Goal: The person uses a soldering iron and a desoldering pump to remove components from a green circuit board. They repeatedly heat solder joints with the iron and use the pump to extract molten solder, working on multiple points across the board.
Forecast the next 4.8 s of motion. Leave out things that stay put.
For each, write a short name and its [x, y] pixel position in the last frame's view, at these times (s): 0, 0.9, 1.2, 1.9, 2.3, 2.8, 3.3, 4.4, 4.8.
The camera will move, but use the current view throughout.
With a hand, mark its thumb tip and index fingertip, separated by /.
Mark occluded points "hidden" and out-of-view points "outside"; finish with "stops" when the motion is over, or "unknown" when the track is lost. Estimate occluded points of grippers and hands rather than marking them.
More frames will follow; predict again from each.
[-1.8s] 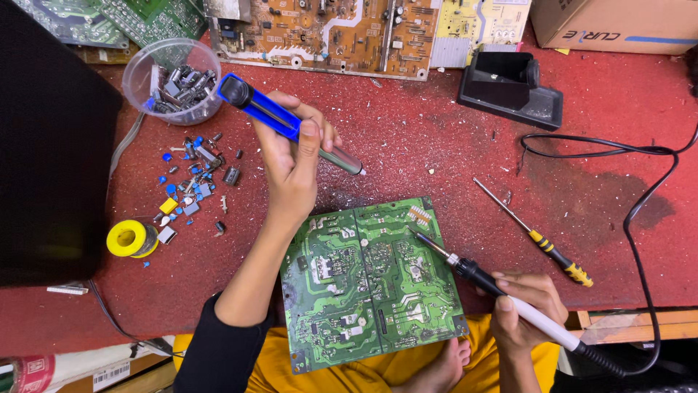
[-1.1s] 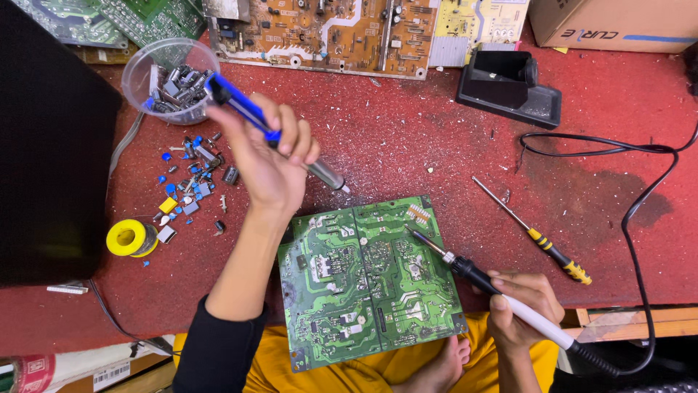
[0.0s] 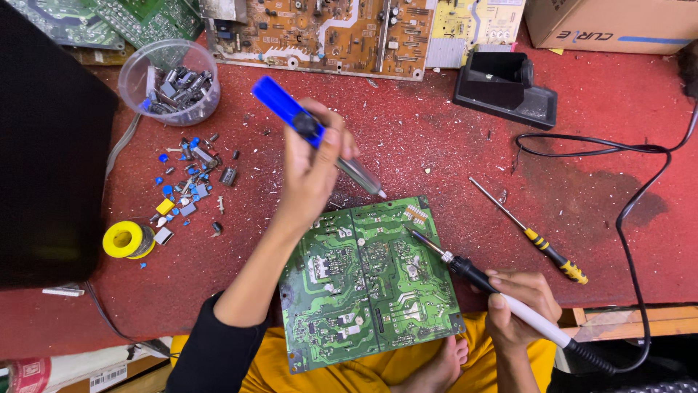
blue and silver desoldering pump: [318, 138] [357, 165] [363, 169] [376, 181] [264, 126] [284, 128] [275, 124] [267, 130] [274, 119]
black and white soldering iron: [497, 294] [498, 296] [498, 296] [516, 289] [523, 269] [503, 273] [497, 290] [493, 290] [491, 290]
left hand: [339, 134]/[330, 114] [377, 170]/[370, 154] [382, 177]/[378, 164] [401, 193]/[398, 177] [277, 119]/[265, 108] [303, 123]/[291, 112] [280, 104]/[275, 98] [255, 111]/[240, 121] [278, 106]/[271, 86]
right hand: [498, 298]/[497, 285] [498, 301]/[497, 289] [497, 300]/[496, 290] [519, 291]/[519, 284] [530, 270]/[527, 265] [507, 269]/[505, 263] [498, 286]/[497, 279] [494, 288]/[494, 280] [493, 291]/[492, 282]

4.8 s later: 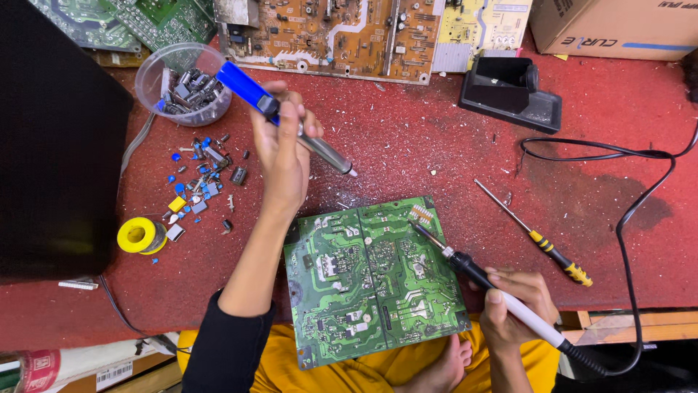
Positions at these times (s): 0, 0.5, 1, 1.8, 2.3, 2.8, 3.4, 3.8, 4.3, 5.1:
blue and silver desoldering pump: [286, 120] [289, 119] [290, 120] [332, 139] [354, 148] stops
black and white soldering iron: [495, 290] [495, 291] [501, 286] [520, 213] [509, 178] [497, 165] [497, 169] stops
left hand: [290, 107]/[284, 88] [300, 109]/[292, 92] [302, 109]/[295, 94] [340, 124]/[331, 94] [363, 136]/[355, 114] [364, 135]/[356, 114] [369, 139]/[365, 114] stops
right hand: [497, 291]/[497, 283] [495, 292]/[496, 283] [502, 282]/[501, 277] [522, 207]/[515, 206] [507, 173]/[500, 175] [494, 158]/[486, 161] [494, 164]/[485, 165] stops

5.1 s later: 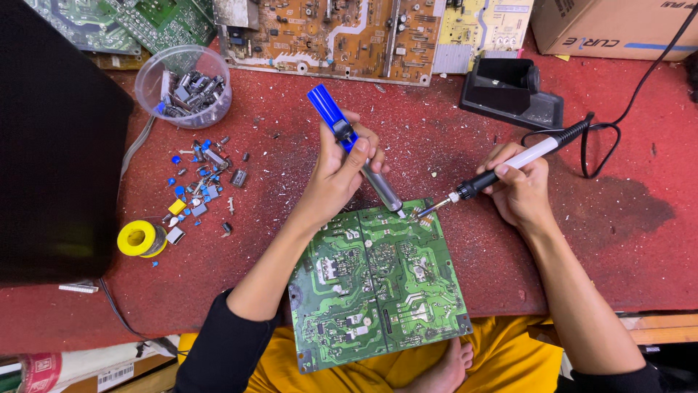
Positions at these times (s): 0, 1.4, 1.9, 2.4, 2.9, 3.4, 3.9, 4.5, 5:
blue and silver desoldering pump: [356, 151] [360, 153] [361, 154] [361, 154] [364, 157] [375, 171] [316, 132] [319, 134] [325, 135]
black and white soldering iron: [498, 172] [501, 174] [503, 176] [506, 177] [513, 173] [519, 173] [507, 177] stops
left hand: [363, 142]/[361, 119] [371, 148]/[366, 123] [373, 150]/[369, 124] [374, 152]/[369, 126] [377, 154]/[373, 131] [397, 180]/[392, 153] [321, 123]/[311, 100] [327, 125]/[317, 103] [335, 127]/[325, 105]
right hand: [495, 167]/[490, 167] [497, 167]/[492, 169] [501, 172]/[495, 172] [504, 172]/[499, 171] [512, 170]/[507, 169] [520, 168]/[514, 168] [504, 172]/[499, 172] stops

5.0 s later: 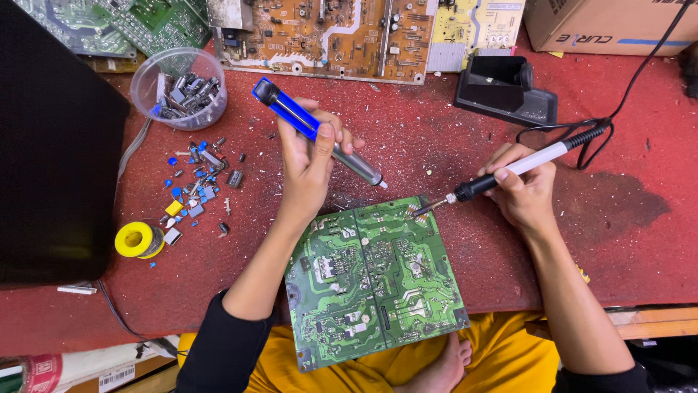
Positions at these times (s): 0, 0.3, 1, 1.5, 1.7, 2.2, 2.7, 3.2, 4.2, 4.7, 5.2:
blue and silver desoldering pump: [318, 134] [319, 135] [320, 135] [319, 134] [319, 135] [318, 135] [303, 138] [289, 153] [350, 157] stops
black and white soldering iron: [499, 176] [501, 175] [500, 176] [500, 175] [502, 174] [502, 176] [507, 251] [496, 280] [496, 285] stops
left hand: [327, 126]/[317, 105] [327, 126]/[317, 105] [329, 127]/[319, 105] [329, 126]/[319, 105] [328, 127]/[318, 106] [329, 127]/[319, 106] [302, 112]/[296, 101] [217, 110]/[276, 142] [371, 154]/[365, 131] [365, 163]/[355, 145] [371, 163]/[359, 149]
right hand: [497, 170]/[492, 172] [499, 168]/[493, 170] [498, 170]/[493, 172] [498, 170]/[493, 170] [499, 170]/[493, 170] [498, 171]/[492, 171] [499, 243]/[500, 244] [498, 272]/[495, 273] [496, 278]/[496, 275] stops

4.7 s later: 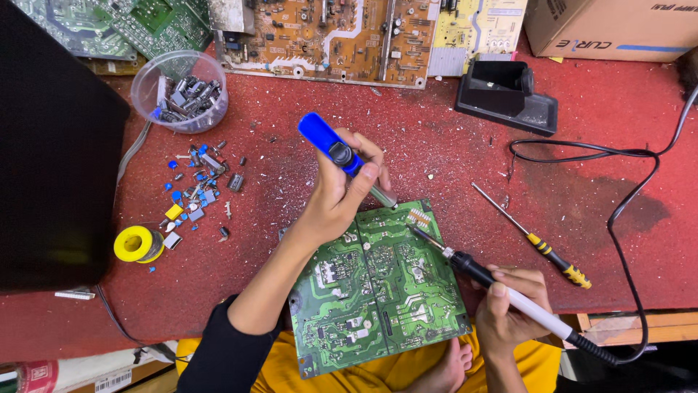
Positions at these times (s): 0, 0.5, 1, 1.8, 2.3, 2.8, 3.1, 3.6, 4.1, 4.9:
blue and silver desoldering pump: [351, 164] [354, 165] [357, 165] [357, 164] [356, 164] [356, 164] [357, 164] [356, 163] [362, 170] [394, 194]
black and white soldering iron: [499, 289] [498, 291] [504, 284] [503, 285] [505, 283] [504, 285] [502, 284] [494, 292] [511, 278] [520, 279]
left hand: [372, 167]/[362, 149] [377, 167]/[366, 153] [378, 169]/[369, 153] [379, 169]/[368, 150] [377, 168]/[370, 151] [379, 168]/[369, 150] [380, 168]/[370, 153] [377, 166]/[371, 151] [383, 175]/[375, 157] [415, 204]/[414, 196]
right hand: [501, 281]/[500, 279] [500, 283]/[500, 282] [507, 277]/[506, 277] [505, 280]/[504, 277] [508, 277]/[507, 277] [506, 278]/[505, 276] [504, 279]/[503, 276] [497, 285]/[497, 286] [511, 269]/[507, 270] [527, 276]/[522, 272]

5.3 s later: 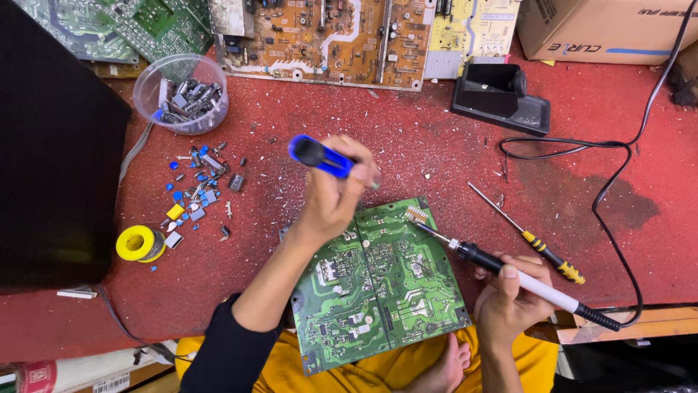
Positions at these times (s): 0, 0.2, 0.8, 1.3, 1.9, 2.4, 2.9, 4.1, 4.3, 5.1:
blue and silver desoldering pump: [336, 164] [324, 155] [335, 157] [336, 157] [338, 157] [338, 158] [338, 157] [333, 152] [333, 153] [311, 148]
black and white soldering iron: [509, 272] [505, 272] [508, 266] [504, 273] [499, 275] [506, 280] [504, 283] [490, 277] stops
left hand: [360, 163]/[360, 161] [348, 156]/[338, 147] [360, 162]/[351, 150] [360, 162]/[353, 151] [362, 161]/[357, 151] [363, 162]/[357, 154] [362, 161]/[354, 152] [358, 159]/[350, 145] [358, 158]/[350, 145] [284, 105]/[308, 123]
right hand: [513, 268]/[509, 264] [507, 264]/[505, 261] [511, 264]/[511, 257] [507, 268]/[505, 266] [501, 268]/[498, 267] [509, 275]/[504, 274] [509, 277]/[507, 278] [491, 272]/[489, 271] [488, 271]/[488, 270] [484, 273]/[483, 271]

